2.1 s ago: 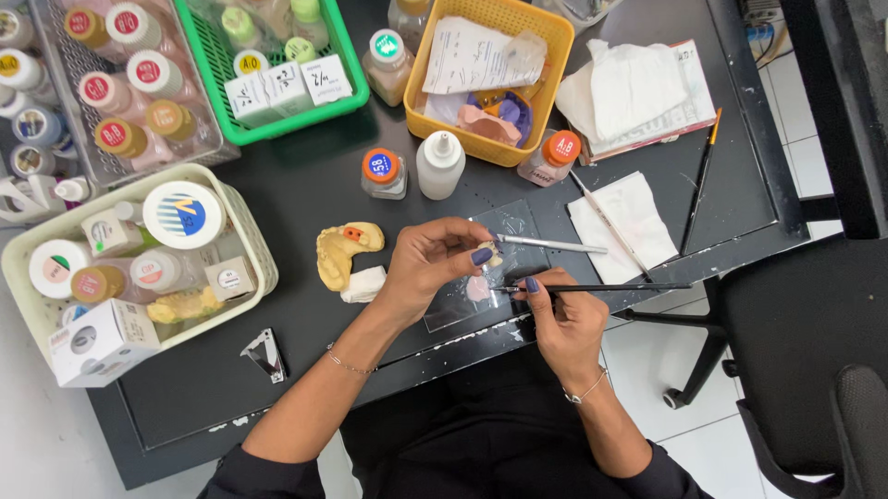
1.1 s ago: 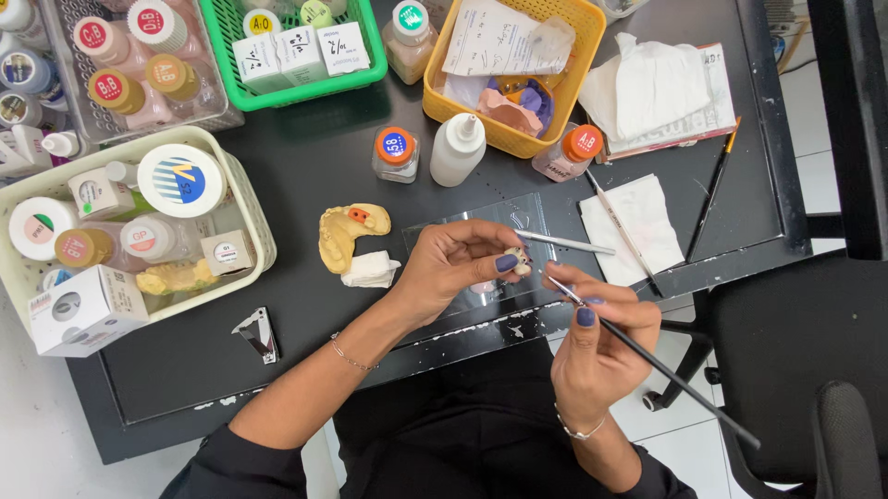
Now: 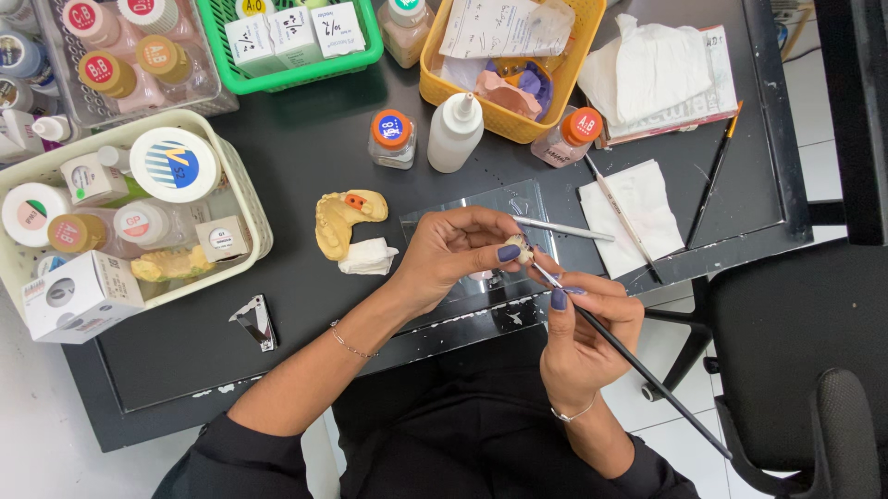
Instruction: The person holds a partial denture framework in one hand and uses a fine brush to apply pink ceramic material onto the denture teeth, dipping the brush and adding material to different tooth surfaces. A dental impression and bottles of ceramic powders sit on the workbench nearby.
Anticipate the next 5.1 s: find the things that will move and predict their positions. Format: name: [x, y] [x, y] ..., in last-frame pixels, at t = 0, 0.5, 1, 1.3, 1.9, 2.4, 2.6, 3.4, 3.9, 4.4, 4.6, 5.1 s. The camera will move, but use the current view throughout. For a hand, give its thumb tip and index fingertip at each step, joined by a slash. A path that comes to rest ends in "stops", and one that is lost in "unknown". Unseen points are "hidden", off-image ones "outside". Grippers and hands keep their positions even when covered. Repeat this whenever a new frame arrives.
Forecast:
long black-handled fine brush: [629, 358] [631, 363] [626, 366] [625, 365] [626, 368] [625, 368] [626, 370] [627, 374] [628, 374] [628, 376] [627, 374] [692, 335]
right hand: [557, 291]/[581, 295] [558, 297]/[585, 297] [560, 305]/[580, 303] [561, 303]/[580, 300] [561, 304]/[583, 302] [561, 303]/[584, 301] [564, 307]/[583, 304] [564, 308]/[585, 307] [563, 310]/[585, 307] [565, 309]/[586, 308] [567, 310]/[589, 309] [685, 274]/[681, 251]

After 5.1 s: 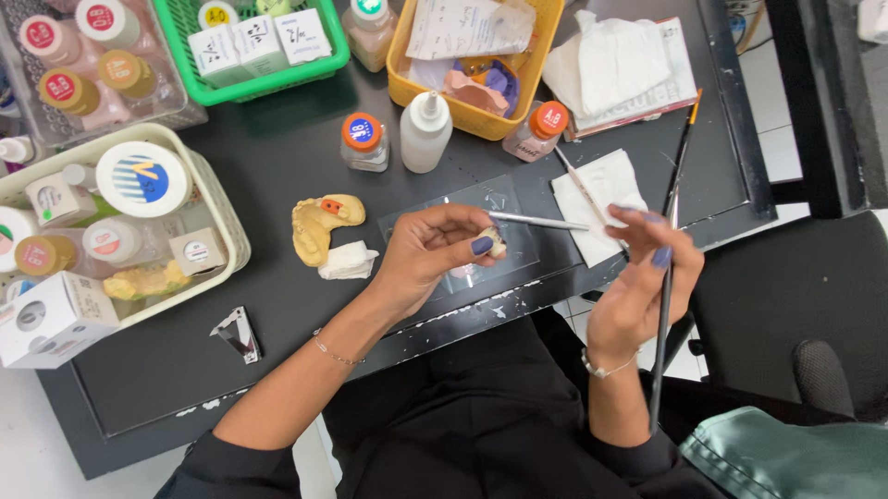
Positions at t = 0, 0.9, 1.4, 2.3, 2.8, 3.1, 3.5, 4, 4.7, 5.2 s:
small partial denture framework: [493, 244] [492, 252] [491, 246] [493, 236] [498, 238] [492, 229] [470, 204] [477, 211] stops
long black-handled fine brush: [665, 308] [634, 208] [645, 241] [552, 300] [635, 286] [709, 288] [573, 316] [582, 290] [579, 266] [578, 257]
folded white tissue: [599, 202] [590, 212] [598, 209] [517, 245] [571, 239] [591, 197] stops
slim double-ended metal carving tool: [592, 205] [592, 205] [573, 222] [509, 213] [506, 216] [506, 216] [506, 216] [521, 217] stops
left hand: [481, 244]/[490, 227] [479, 254]/[486, 237] [480, 249]/[486, 230] [484, 240]/[483, 222] [487, 245]/[492, 223] [480, 231]/[489, 212] [456, 211]/[465, 189] [461, 212]/[470, 192] stops
right hand: [654, 250]/[649, 228] [616, 197]/[651, 193] [632, 210]/[664, 217] [519, 265]/[561, 272] [609, 239]/[656, 257] [715, 229]/[742, 196] [516, 266]/[507, 257] [510, 257]/[508, 250] [519, 251]/[513, 260] [516, 247]/[511, 253]

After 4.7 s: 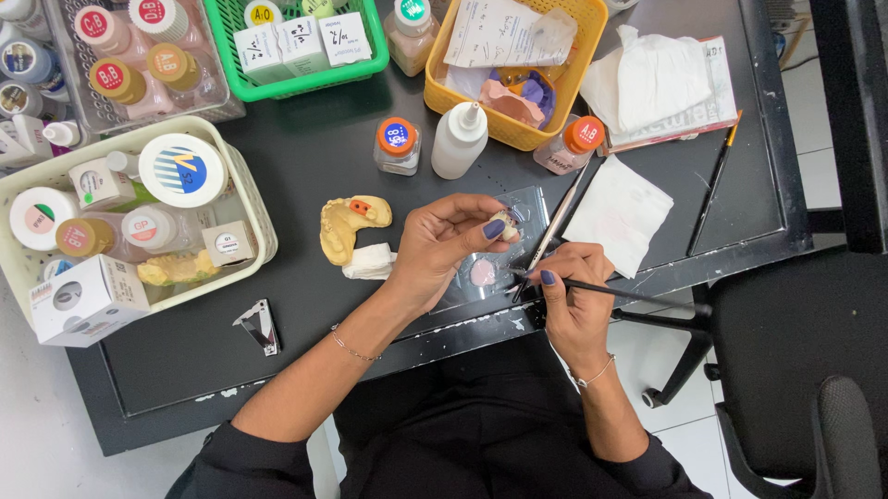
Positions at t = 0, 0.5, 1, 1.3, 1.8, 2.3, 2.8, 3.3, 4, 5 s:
small partial denture framework: [506, 226] [508, 226] [507, 225] [508, 226] [505, 226] [507, 247] [491, 240] [497, 246] [490, 244] [484, 239]
long black-handled fine brush: [604, 290] [603, 280] [600, 289] [598, 290] [627, 277] [759, 288] [626, 289] [668, 292] [668, 300] [610, 301]
left hand: [489, 231]/[499, 209] [489, 230]/[500, 210] [490, 231]/[498, 209] [491, 231]/[500, 209] [488, 229]/[497, 208] [496, 247]/[502, 230] [481, 241]/[488, 223] [486, 249]/[493, 231] [482, 244]/[487, 226] [475, 242]/[478, 223]
right hand: [542, 269]/[535, 277] [539, 265]/[534, 270] [535, 268]/[529, 275] [532, 270]/[526, 276] [573, 262]/[584, 256] [729, 260]/[737, 249] [612, 284]/[612, 269] [644, 276]/[651, 272] [663, 298]/[666, 290] [589, 294]/[591, 285]

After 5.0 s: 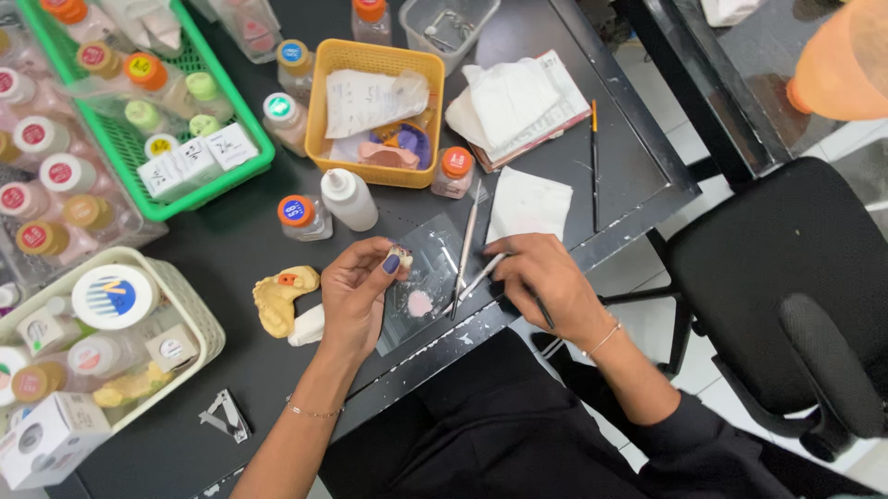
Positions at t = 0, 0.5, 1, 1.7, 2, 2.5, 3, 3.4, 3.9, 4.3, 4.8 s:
small partial denture framework: [401, 258] [403, 251] [400, 242] [392, 238] [393, 237] [398, 237] [398, 240] [398, 242] [399, 242] [405, 242] [412, 243]
long black-handled fine brush: [524, 277] [486, 255] [513, 272] [504, 295] [495, 305] [490, 306] [483, 315] [492, 311] [506, 264] [507, 313] [490, 326]
silver-handled mixing spatula: [473, 283] [470, 286] [483, 292] [479, 295] [467, 305] [464, 305] [458, 305] [466, 304] [474, 254] [470, 303] [457, 318]
slim double-ended metal carving tool: [466, 248] [466, 248] [457, 235] [475, 232] [494, 230] stops
left hand: [393, 262]/[393, 246] [395, 256]/[397, 240] [391, 251]/[392, 233] [384, 245]/[385, 228] [385, 245]/[386, 227] [389, 246]/[390, 229] [391, 249]/[394, 231] [390, 249]/[391, 234] [390, 250]/[393, 234] [395, 250]/[397, 233] [401, 251]/[406, 233]
right hand: [508, 277]/[502, 268] [505, 282]/[495, 278] [513, 303]/[501, 289] [501, 311]/[498, 306] [488, 323]/[486, 317] [484, 322]/[483, 316] [482, 331]/[474, 325] [491, 322]/[483, 320] [501, 278]/[496, 276] [499, 326]/[495, 324] [480, 335]/[478, 339]

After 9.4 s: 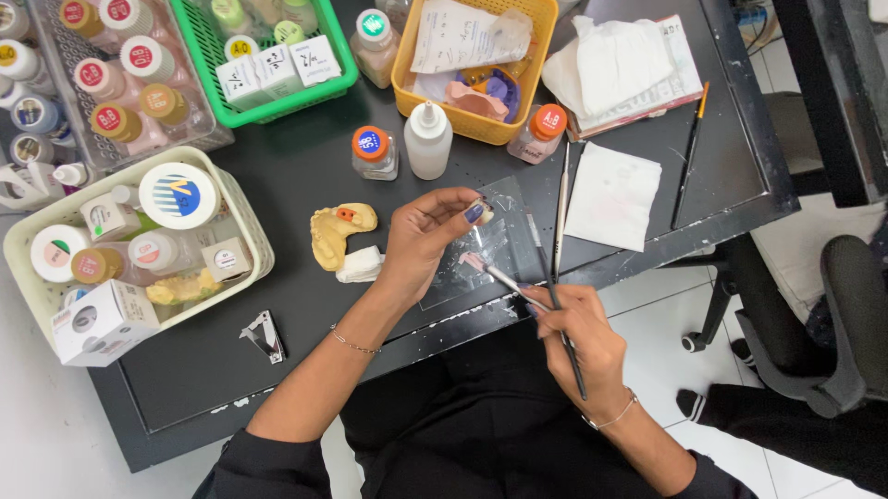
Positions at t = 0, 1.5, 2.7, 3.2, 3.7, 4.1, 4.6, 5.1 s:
long black-handled fine brush: [556, 306] [596, 255] [546, 304] [557, 294] [567, 298] [545, 302] [564, 289] [556, 282]
silver-handled mixing spatula: [519, 290] [555, 246] [507, 291] [513, 282] [524, 287] [506, 292] [521, 276] [511, 276]
right hand: [539, 315]/[545, 326] [572, 270]/[577, 275] [531, 313]/[537, 325] [543, 304]/[546, 313] [549, 308]/[552, 319] [526, 312]/[536, 323] [537, 294]/[553, 303] [537, 296]/[553, 304]

